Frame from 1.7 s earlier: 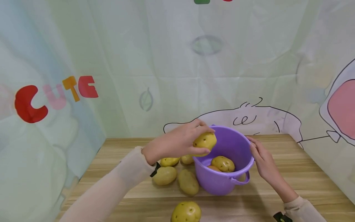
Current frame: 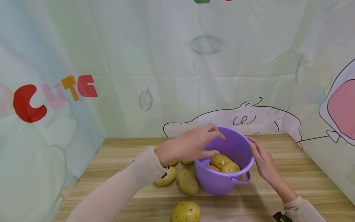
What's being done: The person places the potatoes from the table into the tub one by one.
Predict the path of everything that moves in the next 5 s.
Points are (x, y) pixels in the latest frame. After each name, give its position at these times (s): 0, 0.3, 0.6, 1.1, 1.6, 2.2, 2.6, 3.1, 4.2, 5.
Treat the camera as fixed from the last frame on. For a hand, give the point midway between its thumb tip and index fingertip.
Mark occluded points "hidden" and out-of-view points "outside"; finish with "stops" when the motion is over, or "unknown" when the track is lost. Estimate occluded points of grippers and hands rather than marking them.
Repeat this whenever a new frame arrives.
left hand: (214, 145) (212, 146) (209, 145) (203, 143) (195, 141) (183, 141) (176, 142) (171, 150) (164, 167) (164, 170)

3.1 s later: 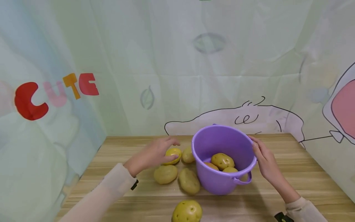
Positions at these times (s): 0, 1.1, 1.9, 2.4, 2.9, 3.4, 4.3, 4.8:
smooth pale oval potato: (166, 175) (166, 175) (166, 175) (167, 174) (168, 175) (168, 174) (168, 171) (169, 159)
left hand: (173, 150) (166, 166) (166, 169) (166, 172) (167, 173) (167, 173) (167, 169) (166, 157)

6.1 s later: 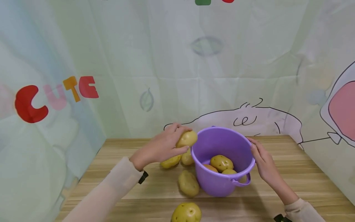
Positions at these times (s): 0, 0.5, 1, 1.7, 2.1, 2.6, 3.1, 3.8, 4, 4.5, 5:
smooth pale oval potato: (186, 140) (201, 140) (210, 146) (212, 155) (216, 167) stops
left hand: (183, 137) (198, 139) (207, 144) (208, 150) (206, 148) (200, 145) (191, 140) (176, 136) (174, 137) (172, 143) unknown

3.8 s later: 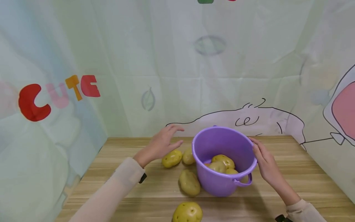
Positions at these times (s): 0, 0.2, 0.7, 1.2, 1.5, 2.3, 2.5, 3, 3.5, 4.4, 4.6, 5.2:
glossy golden potato: (172, 158) (172, 158) (172, 158) (172, 158) (172, 158) (176, 156) (176, 156) (176, 156) (175, 154) (172, 150) (171, 149) (170, 146)
left hand: (177, 135) (175, 137) (174, 143) unknown

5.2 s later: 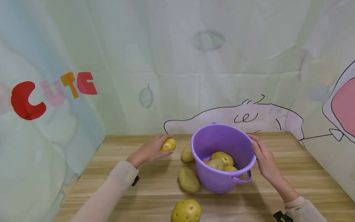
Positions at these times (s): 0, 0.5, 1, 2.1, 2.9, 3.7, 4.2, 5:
glossy golden potato: (168, 145) (169, 140) (172, 136) (198, 136) (210, 141) (213, 144) (210, 152) (210, 152)
left hand: (166, 143) (168, 139) (171, 135) (197, 135) (209, 140) (211, 144) (209, 137) (190, 126)

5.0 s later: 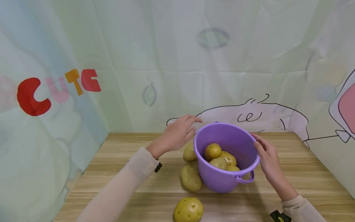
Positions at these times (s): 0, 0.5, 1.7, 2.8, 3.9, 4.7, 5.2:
dull tan potato: (189, 154) (189, 154) (189, 154) (192, 151) (192, 151) (191, 148) (190, 144)
left hand: (193, 125) (188, 125) (188, 140) (192, 147) (192, 149) (190, 146) (187, 142)

